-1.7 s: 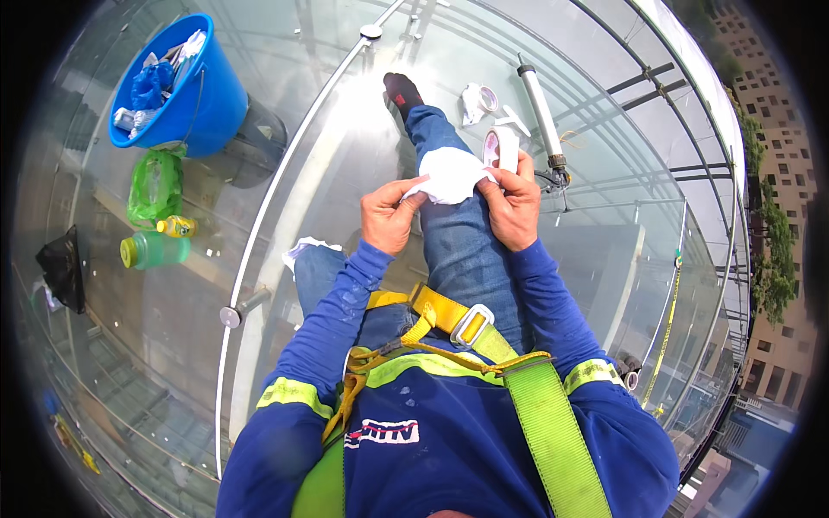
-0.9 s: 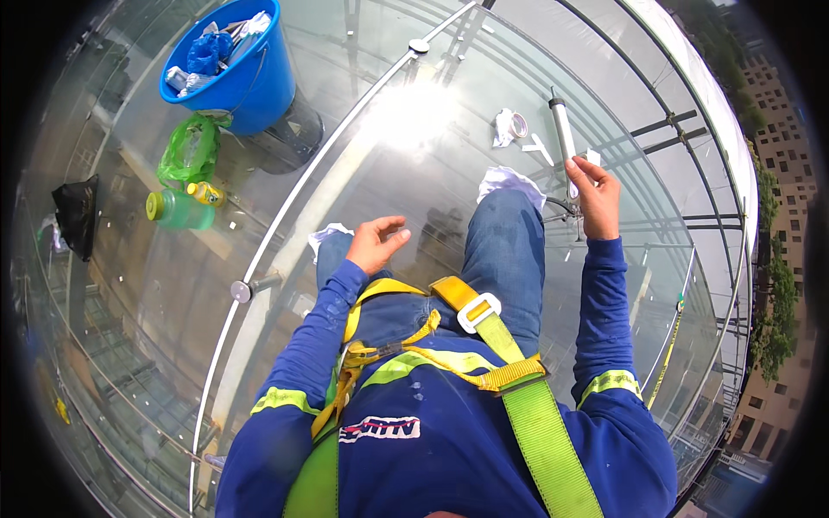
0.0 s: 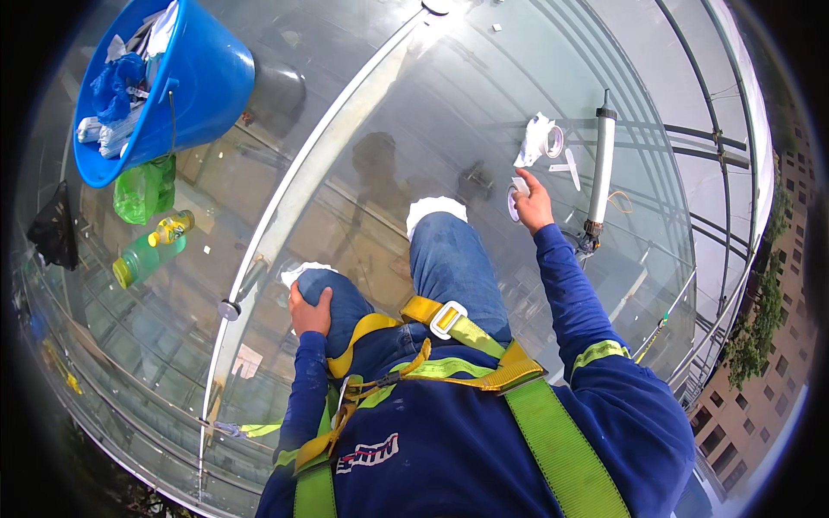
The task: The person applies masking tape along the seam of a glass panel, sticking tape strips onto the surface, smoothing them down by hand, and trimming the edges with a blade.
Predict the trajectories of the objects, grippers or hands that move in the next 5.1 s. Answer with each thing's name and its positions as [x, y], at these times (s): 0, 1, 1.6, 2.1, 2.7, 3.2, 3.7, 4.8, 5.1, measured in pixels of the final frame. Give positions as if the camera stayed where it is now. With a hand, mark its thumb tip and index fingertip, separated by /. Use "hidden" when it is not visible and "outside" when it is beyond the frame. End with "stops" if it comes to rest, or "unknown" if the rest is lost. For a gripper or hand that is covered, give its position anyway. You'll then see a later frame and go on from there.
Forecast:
small white square piece: hidden [508, 4] [495, 43] hidden hidden hidden [295, 3] stops
small white square piece: hidden hidden [424, 39] [426, 37] hidden hidden [286, 0] stops
left hand: [328, 290]/[294, 281] [366, 39]/[344, 18] [374, 13]/[335, 7] [377, 13]/[336, 7] unknown
right hand: [514, 190]/[516, 174] [496, 25]/[508, 15] [492, 51]/[496, 45] [427, 42]/[427, 32] [335, 3]/[331, 2] [321, 8]/[323, 5] outside outside outside

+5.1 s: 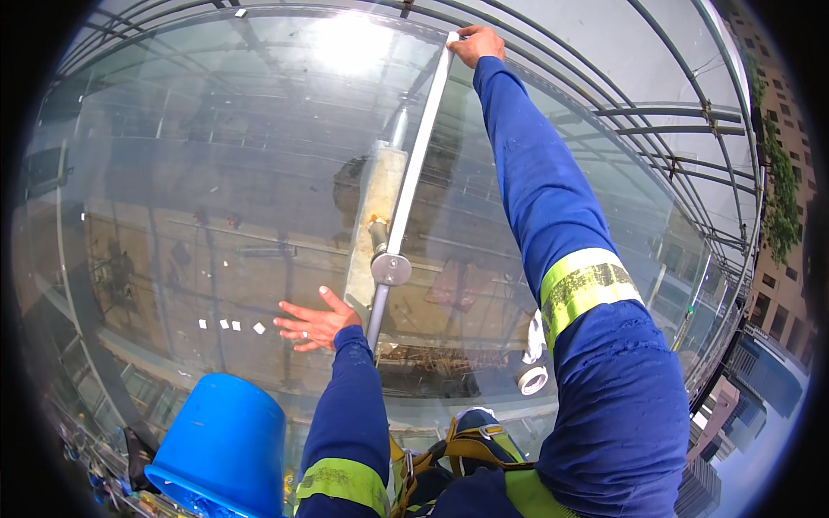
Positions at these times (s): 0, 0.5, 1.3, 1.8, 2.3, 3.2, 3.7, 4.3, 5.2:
right hand: [450, 45]/[458, 34] [449, 41]/[455, 33] [458, 42]/[464, 28] [491, 362]/[501, 343] [566, 327]/[579, 322] [560, 309]/[575, 298] [558, 290]/[570, 280] [532, 334]/[539, 322] [535, 365]/[541, 353]

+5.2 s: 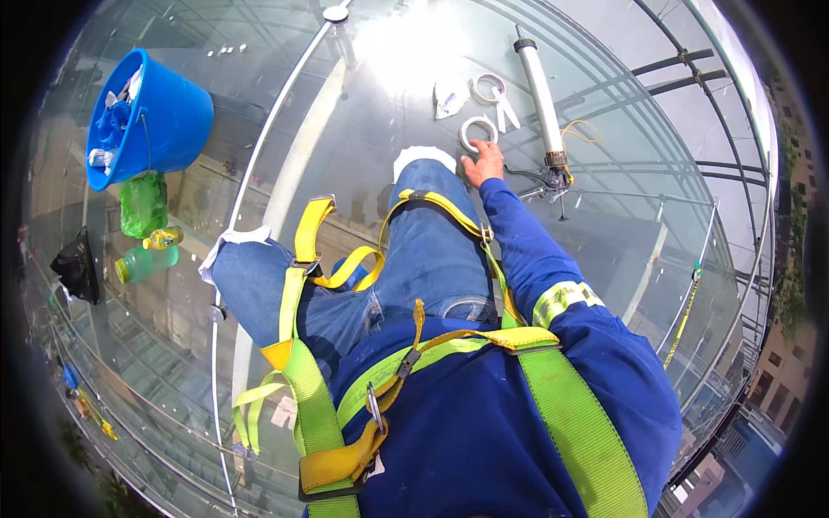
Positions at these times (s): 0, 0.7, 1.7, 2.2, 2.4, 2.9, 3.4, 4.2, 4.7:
lime green safety lanyard with hook: [254, 404] [254, 404] [254, 404] [254, 404] [254, 404] [254, 404] [254, 404] [254, 404] [249, 359]
left hand: [317, 368]/[307, 362] [264, 236]/[261, 228] outside outside unknown
right hand: [465, 158]/[471, 141] [499, 120]/[518, 107] [498, 139]/[517, 127] [499, 154]/[522, 142] [498, 159]/[522, 151] [499, 157]/[523, 153] [492, 150]/[519, 142] [435, 137]/[443, 117] [434, 130]/[437, 106]

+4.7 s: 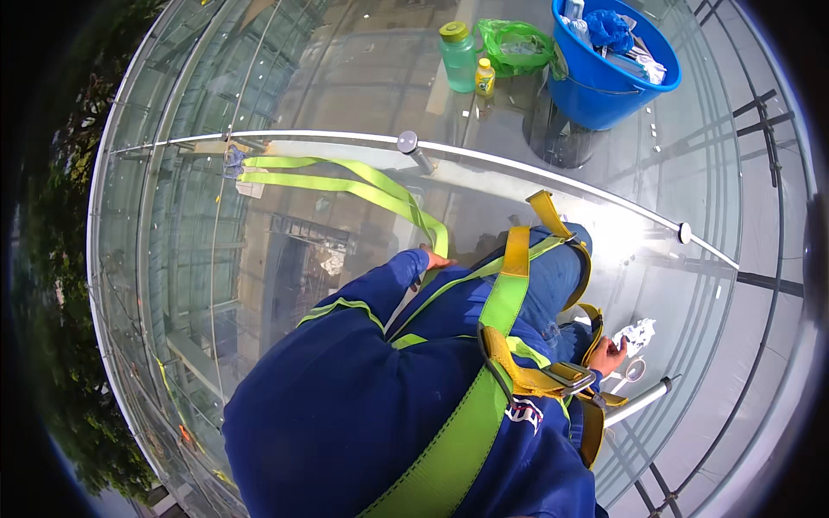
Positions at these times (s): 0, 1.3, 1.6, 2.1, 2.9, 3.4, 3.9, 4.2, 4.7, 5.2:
lime green safety lanyard with hook: [356, 184] [327, 185] [312, 189] [236, 357] hidden hidden hidden hidden hidden hidden
left hand: [456, 262]/[424, 250] [400, 208]/[377, 216] [315, 221]/[292, 211] [250, 409]/[244, 407] [452, 300]/[502, 252] [596, 439]/[612, 430] unknown
right hand: [606, 338]/[623, 336] [597, 325]/[616, 318] [602, 318]/[622, 311] [597, 308]/[614, 299] [604, 406]/[636, 379] outside outside outside [589, 458]/[599, 456] [609, 365]/[609, 377]

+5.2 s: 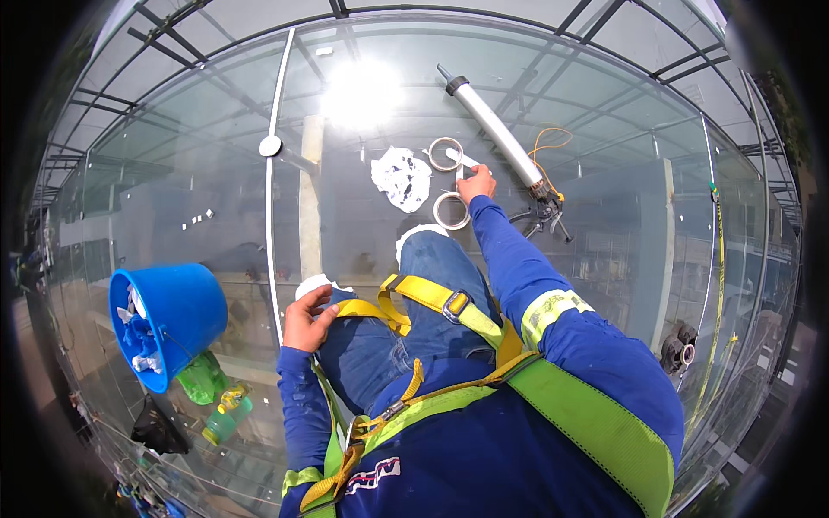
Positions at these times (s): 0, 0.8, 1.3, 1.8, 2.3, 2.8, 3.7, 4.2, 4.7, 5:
flat metal cutter blade: [464, 159] [464, 159] [464, 159] [464, 159] [464, 159] [464, 159] [464, 159] [400, 60] [322, 38] [314, 39]
left hand: [335, 308]/[328, 287] [265, 132]/[263, 128] [263, 124]/[228, 140] [262, 128]/[226, 144] [267, 129]/[230, 141] [270, 127]/[234, 139] [274, 121]/[239, 133] [258, 94]/[231, 112] unknown
right hand: [457, 181]/[474, 170] [475, 193]/[488, 178] [484, 189]/[504, 178] [469, 180]/[476, 153] [480, 210]/[499, 201] [483, 208]/[501, 192] [491, 204]/[516, 191] [382, 52]/[385, 54] [308, 34]/[315, 31] [302, 36]/[308, 32]

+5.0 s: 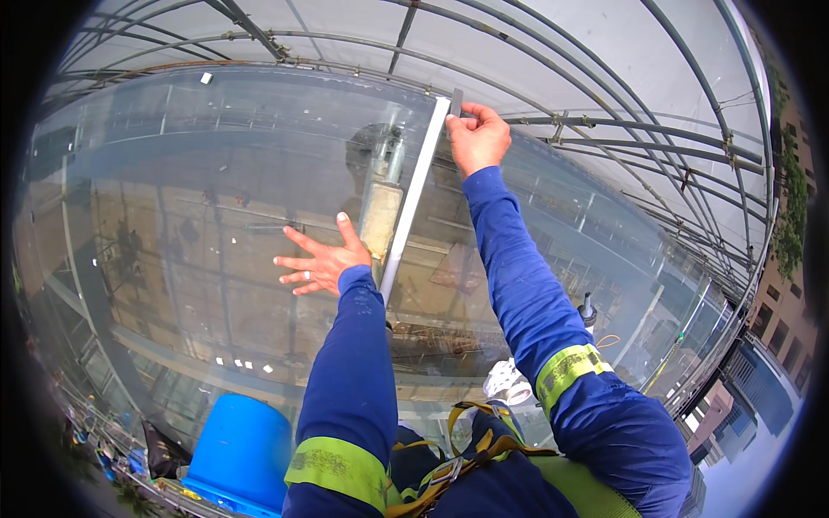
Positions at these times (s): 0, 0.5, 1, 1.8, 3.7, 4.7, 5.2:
flat metal cutter blade: [455, 109] [448, 126] [444, 130] [438, 117] [473, 197] hidden hidden
right hand: [453, 119]/[464, 108] [447, 137]/[454, 123] [445, 126]/[451, 113] [436, 134]/[445, 120] [490, 204]/[492, 197] [419, 167]/[425, 142] [426, 180]/[434, 145]

